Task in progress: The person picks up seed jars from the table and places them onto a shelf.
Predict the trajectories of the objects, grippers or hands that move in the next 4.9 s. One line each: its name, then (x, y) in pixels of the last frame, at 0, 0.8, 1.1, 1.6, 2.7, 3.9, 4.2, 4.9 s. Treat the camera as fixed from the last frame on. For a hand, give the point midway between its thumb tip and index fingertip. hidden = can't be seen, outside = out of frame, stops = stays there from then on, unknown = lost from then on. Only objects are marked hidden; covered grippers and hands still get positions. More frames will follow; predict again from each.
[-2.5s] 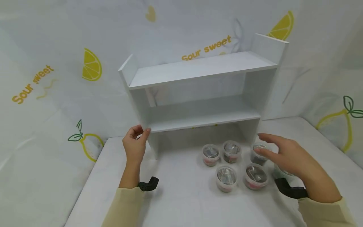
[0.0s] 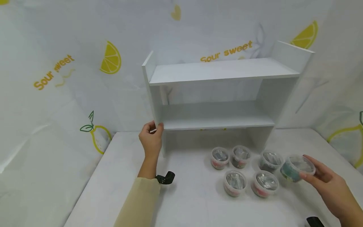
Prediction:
seed jar with teal label: (297, 168) (261, 123) (253, 111) (252, 108) stops
right hand: (308, 161) (272, 117) (262, 102) (264, 99) (307, 131) (281, 157) (279, 158) unknown

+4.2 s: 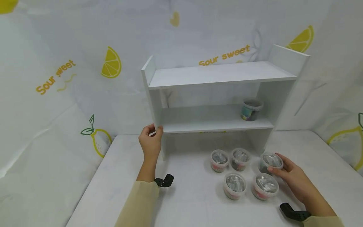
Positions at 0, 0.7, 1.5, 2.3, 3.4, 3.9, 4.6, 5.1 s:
seed jar with dark green label: (271, 163) (271, 163) (272, 164) (283, 148) (214, 109) hidden hidden (210, 110)

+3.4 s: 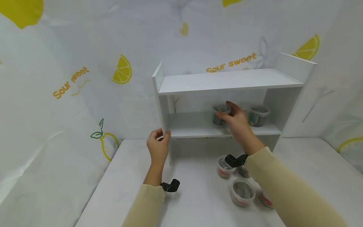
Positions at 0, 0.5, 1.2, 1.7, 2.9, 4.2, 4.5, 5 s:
seed jar with red label: (267, 201) (267, 201) (267, 201) (267, 201) (267, 201) (274, 193) stops

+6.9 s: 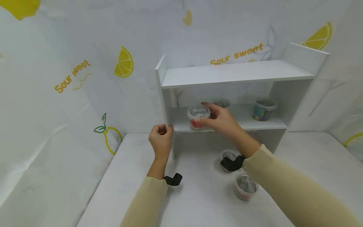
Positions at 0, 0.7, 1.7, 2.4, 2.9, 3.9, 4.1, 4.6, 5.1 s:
seed jar with red label: (199, 117) (183, 106) (182, 113) stops
right hand: (204, 111) (187, 99) (186, 107) (190, 107) (199, 118) (263, 151) (261, 153) (259, 158) (259, 158)

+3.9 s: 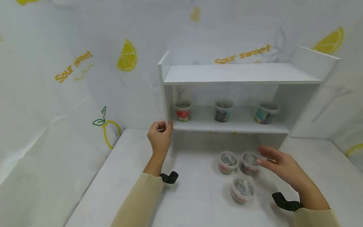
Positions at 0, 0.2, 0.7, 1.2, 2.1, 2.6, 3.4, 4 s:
seed jar with red label: (250, 163) (250, 163) (253, 163) (253, 163) (252, 163) (253, 163) (288, 120) (287, 61)
right hand: (263, 154) (261, 157) (258, 161) (258, 161) (258, 161) (260, 159) (298, 112) (299, 46)

